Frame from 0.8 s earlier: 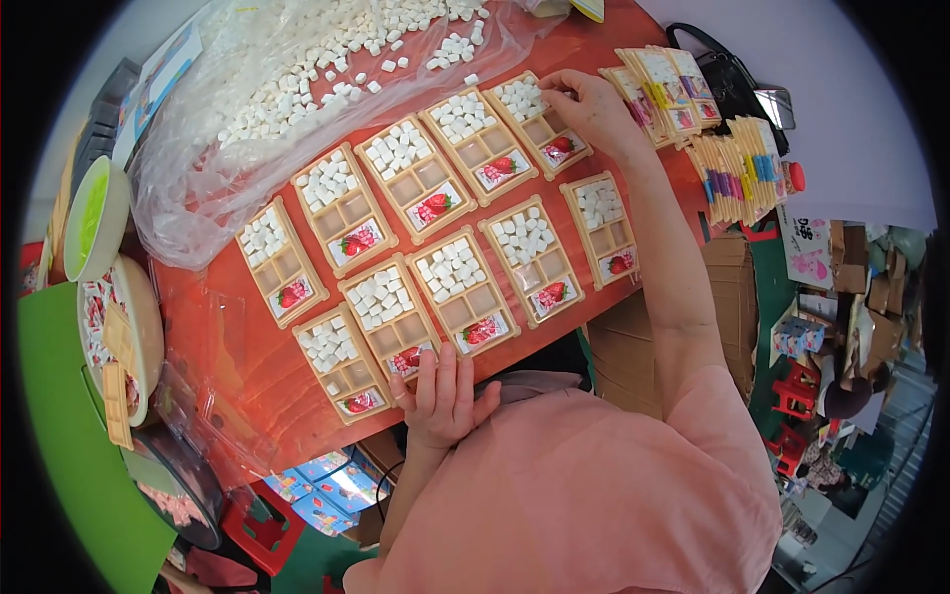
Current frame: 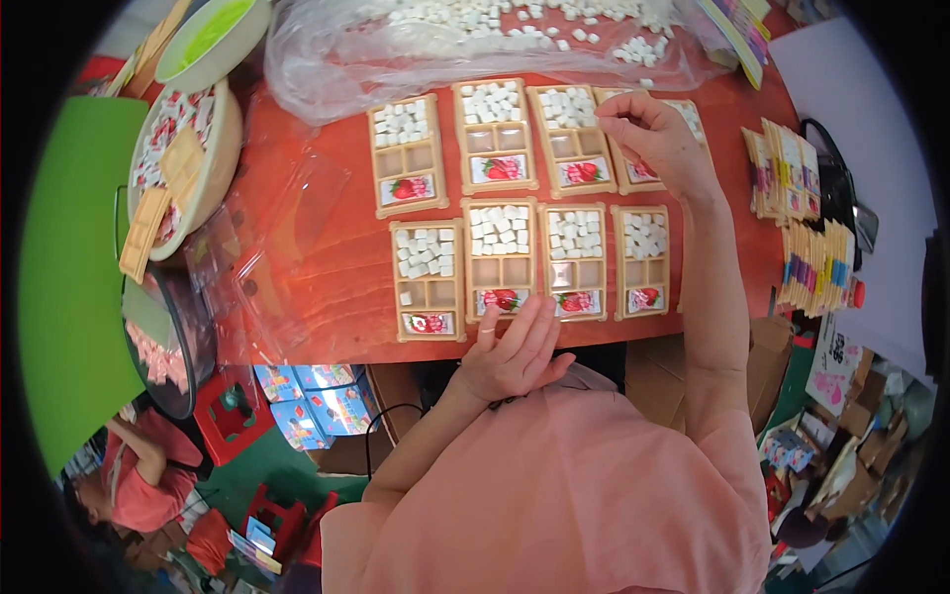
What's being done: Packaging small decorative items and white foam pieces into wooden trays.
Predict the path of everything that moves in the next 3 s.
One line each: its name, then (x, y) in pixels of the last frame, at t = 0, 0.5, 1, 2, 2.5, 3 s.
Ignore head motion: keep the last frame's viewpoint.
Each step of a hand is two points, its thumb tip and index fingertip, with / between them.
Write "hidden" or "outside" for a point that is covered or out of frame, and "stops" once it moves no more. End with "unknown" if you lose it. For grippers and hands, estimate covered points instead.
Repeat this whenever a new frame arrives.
clear plastic tray lid: (230, 316) (230, 316) (230, 316) (244, 342) (251, 367) (273, 342)
clear plastic tray lid: (278, 304) (278, 304) (278, 304) (261, 303) (283, 299) (352, 313)
left hand: (567, 353)/(553, 317) (571, 354)/(557, 319) (374, 364)/(357, 362) (243, 372)/(254, 373) (258, 402)/(263, 396) (285, 380)/(301, 379)
right hand: (610, 116)/(604, 114) (440, 64)/(441, 39) (354, 206)/(344, 179) (274, 332)/(248, 328) (316, 289)/(277, 289) (390, 312)/(352, 293)

